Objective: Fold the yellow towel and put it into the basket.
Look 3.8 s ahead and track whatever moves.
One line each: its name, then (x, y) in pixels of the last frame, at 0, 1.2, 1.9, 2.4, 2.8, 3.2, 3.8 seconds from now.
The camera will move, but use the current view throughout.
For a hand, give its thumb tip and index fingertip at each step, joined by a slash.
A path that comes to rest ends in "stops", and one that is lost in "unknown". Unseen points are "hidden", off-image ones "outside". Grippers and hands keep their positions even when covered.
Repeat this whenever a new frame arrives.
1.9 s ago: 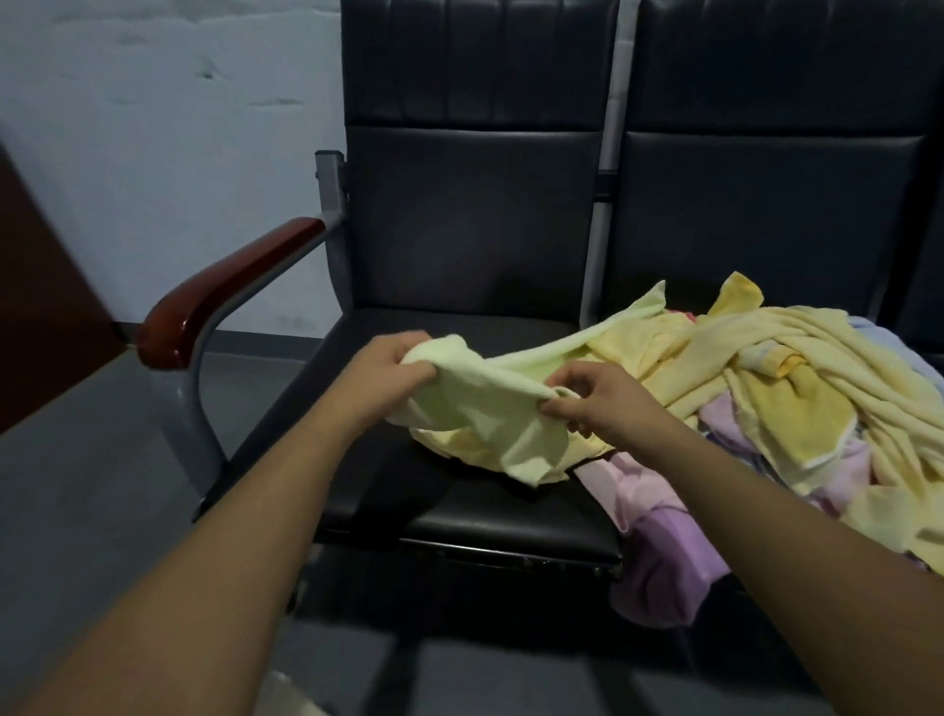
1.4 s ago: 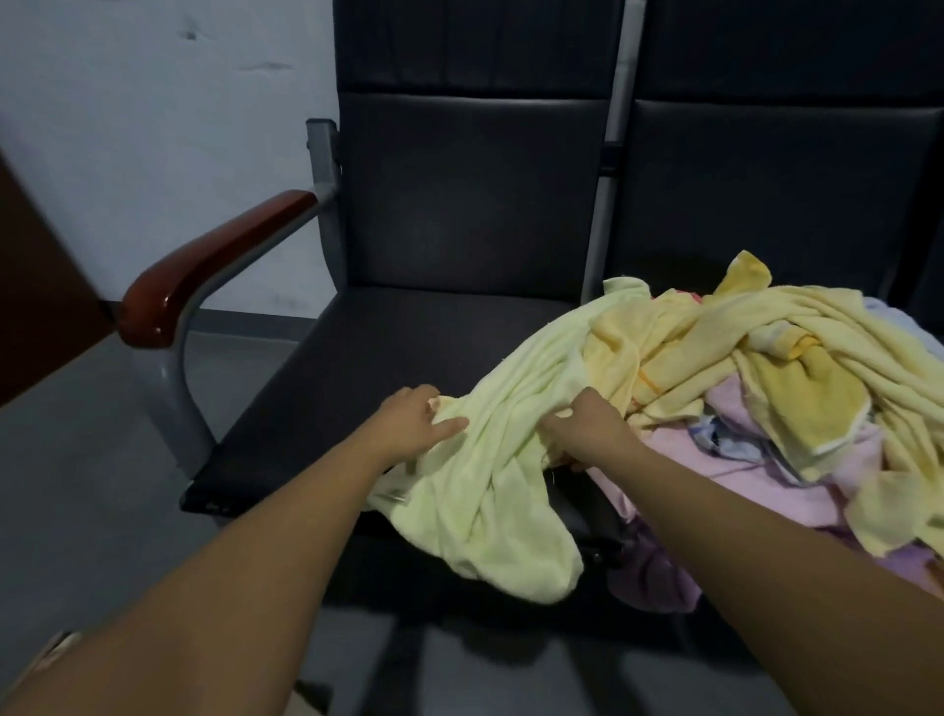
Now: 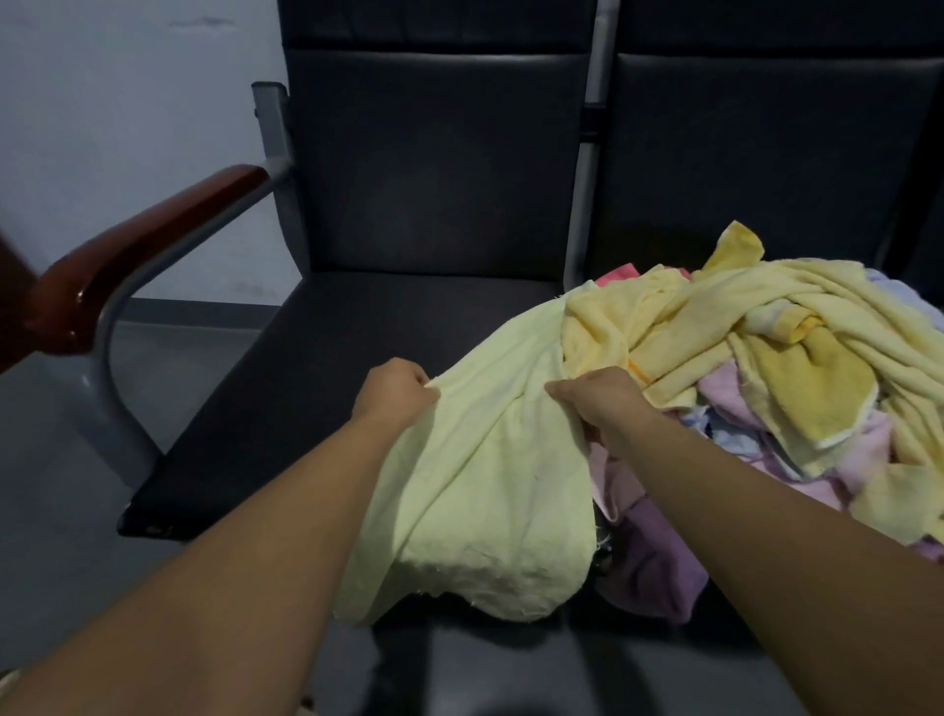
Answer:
pale yellow-green towel: (487, 472) (430, 306) (416, 279) (363, 254) (363, 412) (370, 424) (376, 386)
left hand: (428, 390)/(430, 398) (77, 16)/(105, 47) (147, 44)/(140, 39) (86, 143)/(93, 143) (141, 381)/(136, 404) (185, 381)/(185, 397) (248, 320)/(233, 319)
right hand: (542, 381)/(563, 392) (718, 2)/(716, 29) (607, 42)/(600, 35) (566, 169)/(563, 165) (554, 361)/(548, 358) (514, 357)/(520, 356) (477, 315)/(484, 304)

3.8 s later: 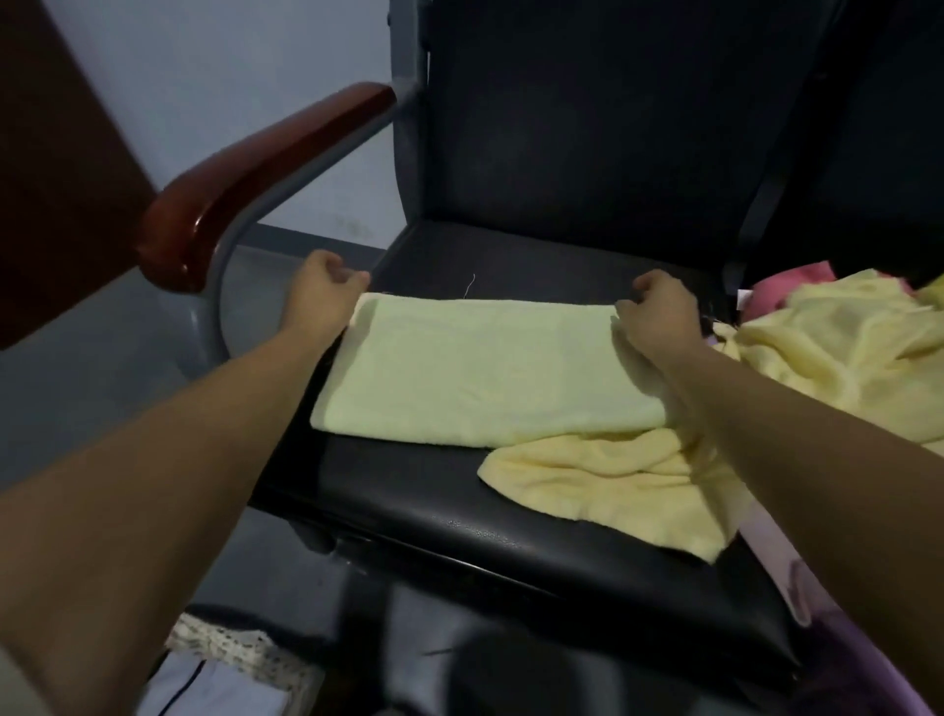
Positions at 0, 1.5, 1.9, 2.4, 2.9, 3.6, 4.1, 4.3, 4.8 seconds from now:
pale yellow-green towel: (490, 369) (526, 367) (518, 370) (475, 374) (528, 385) (439, 294) outside (19, 620) outside
left hand: (362, 272)/(345, 266) (468, 329)/(455, 340) (465, 362)/(440, 376) (452, 303)/(443, 301) (490, 348)/(479, 363) (400, 237)/(409, 222) outside outside outside/(33, 709)
right hand: (626, 304)/(634, 290) (502, 369)/(519, 365) (522, 382)/(515, 349) (509, 319)/(486, 347) (561, 362)/(558, 354) (457, 220)/(472, 233) outside/(19, 417) outside/(48, 546) (130, 712)/(152, 678)

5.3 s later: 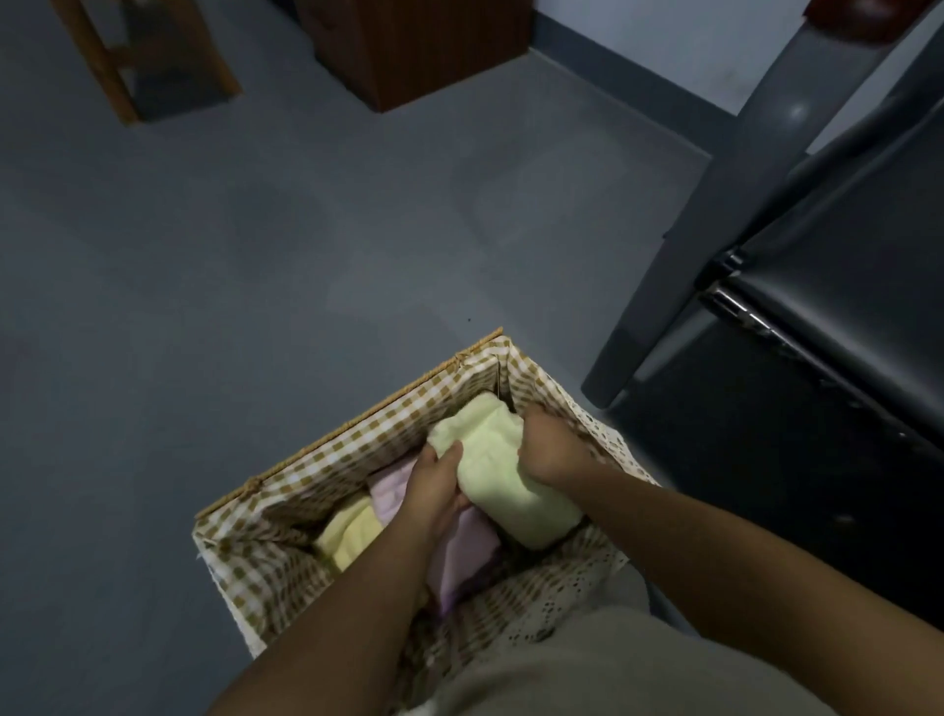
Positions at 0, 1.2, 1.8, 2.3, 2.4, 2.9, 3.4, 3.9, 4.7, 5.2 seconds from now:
left hand: (457, 443)/(453, 433) outside outside outside outside outside outside outside outside outside
right hand: (523, 438)/(529, 409) outside outside outside outside outside outside outside outside outside

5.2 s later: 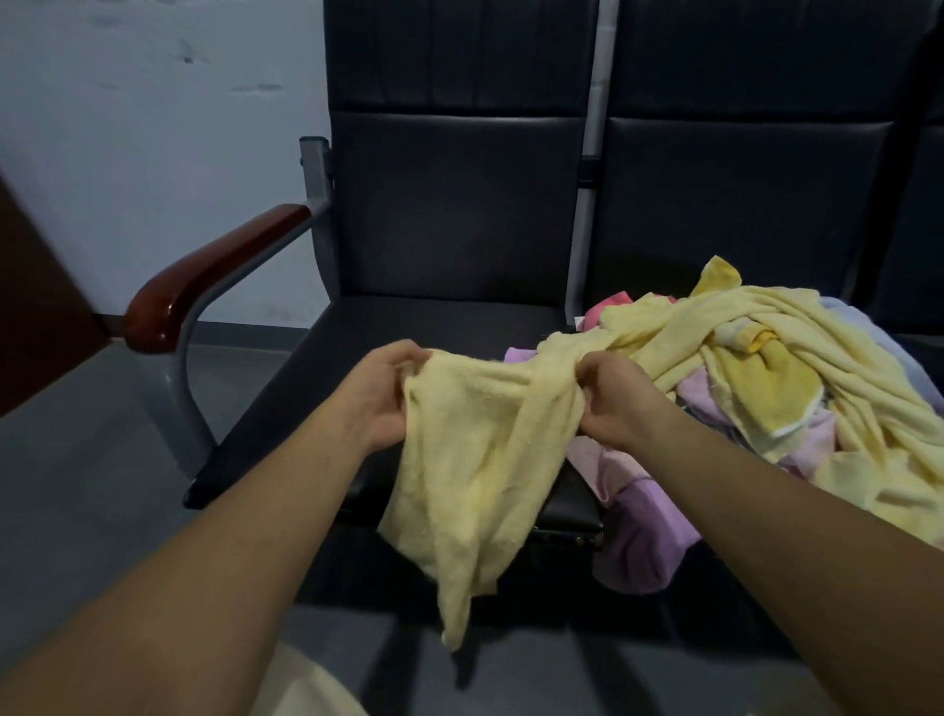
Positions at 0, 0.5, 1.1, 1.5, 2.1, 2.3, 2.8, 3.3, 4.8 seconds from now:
yellow square towel: (479, 458) (477, 464) (479, 477) (467, 434) (418, 360) (429, 341) (416, 338) (403, 156) (407, 435)
left hand: (438, 359)/(456, 363) (411, 347)/(432, 349) (415, 343)/(422, 340) (356, 290)/(361, 272) (234, 135)/(228, 135) (202, 141)/(175, 125) (248, 191)/(257, 172) outside (272, 396)/(275, 402)
right hand: (560, 369)/(545, 360) (535, 368)/(537, 361) (525, 368)/(531, 362) (576, 300)/(563, 294) (613, 129)/(602, 127) (605, 106)/(601, 103) (592, 152)/(584, 160) (570, 27)/outside (540, 363)/(541, 365)

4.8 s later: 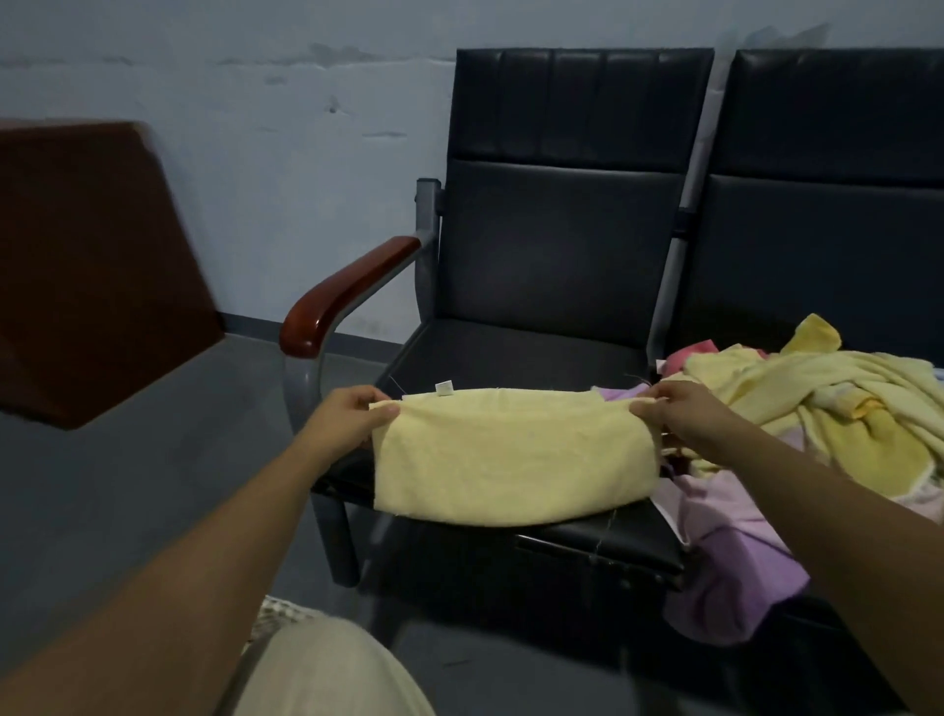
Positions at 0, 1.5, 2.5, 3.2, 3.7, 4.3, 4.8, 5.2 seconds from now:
yellow square towel: (513, 455) (497, 440) (522, 448) (482, 459) (527, 458) (522, 425) (302, 388) (123, 615)
left hand: (396, 405)/(397, 411) (413, 415)/(403, 409) (468, 425)/(450, 435) (469, 406)/(460, 411) (485, 434)/(480, 435) (506, 394)/(503, 388) (290, 362)/(290, 349) (104, 574)/(94, 577)
right hand: (632, 404)/(633, 405) (479, 467)/(487, 435) (513, 445)/(512, 414) (495, 413)/(479, 435) (557, 440)/(552, 437) (539, 393)/(538, 402) (332, 341)/(341, 352) (157, 556)/(171, 562)

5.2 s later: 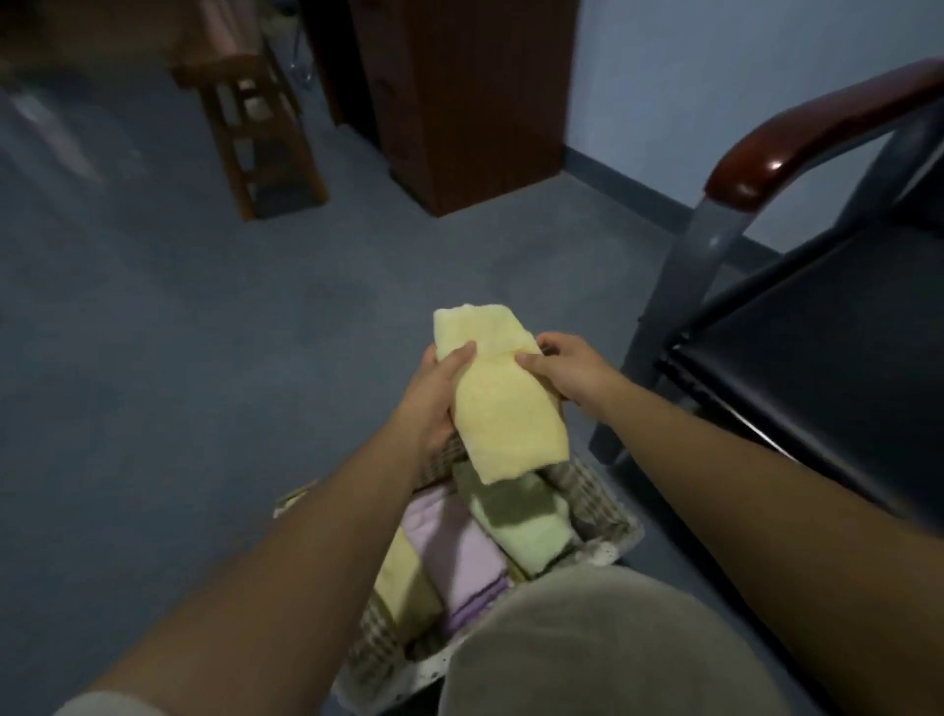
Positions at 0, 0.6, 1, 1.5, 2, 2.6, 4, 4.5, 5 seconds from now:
yellow square towel: (501, 393) (451, 534) (455, 539) (436, 540) hidden hidden hidden hidden hidden
left hand: (481, 346)/(465, 342) (428, 506)/(421, 504) (421, 497)/(413, 504) (458, 386)/(447, 413) outside outside outside outside outside
right hand: (515, 353)/(519, 363) (467, 516)/(470, 493) (469, 515)/(470, 504) (529, 381)/(553, 355) outside outside outside outside outside

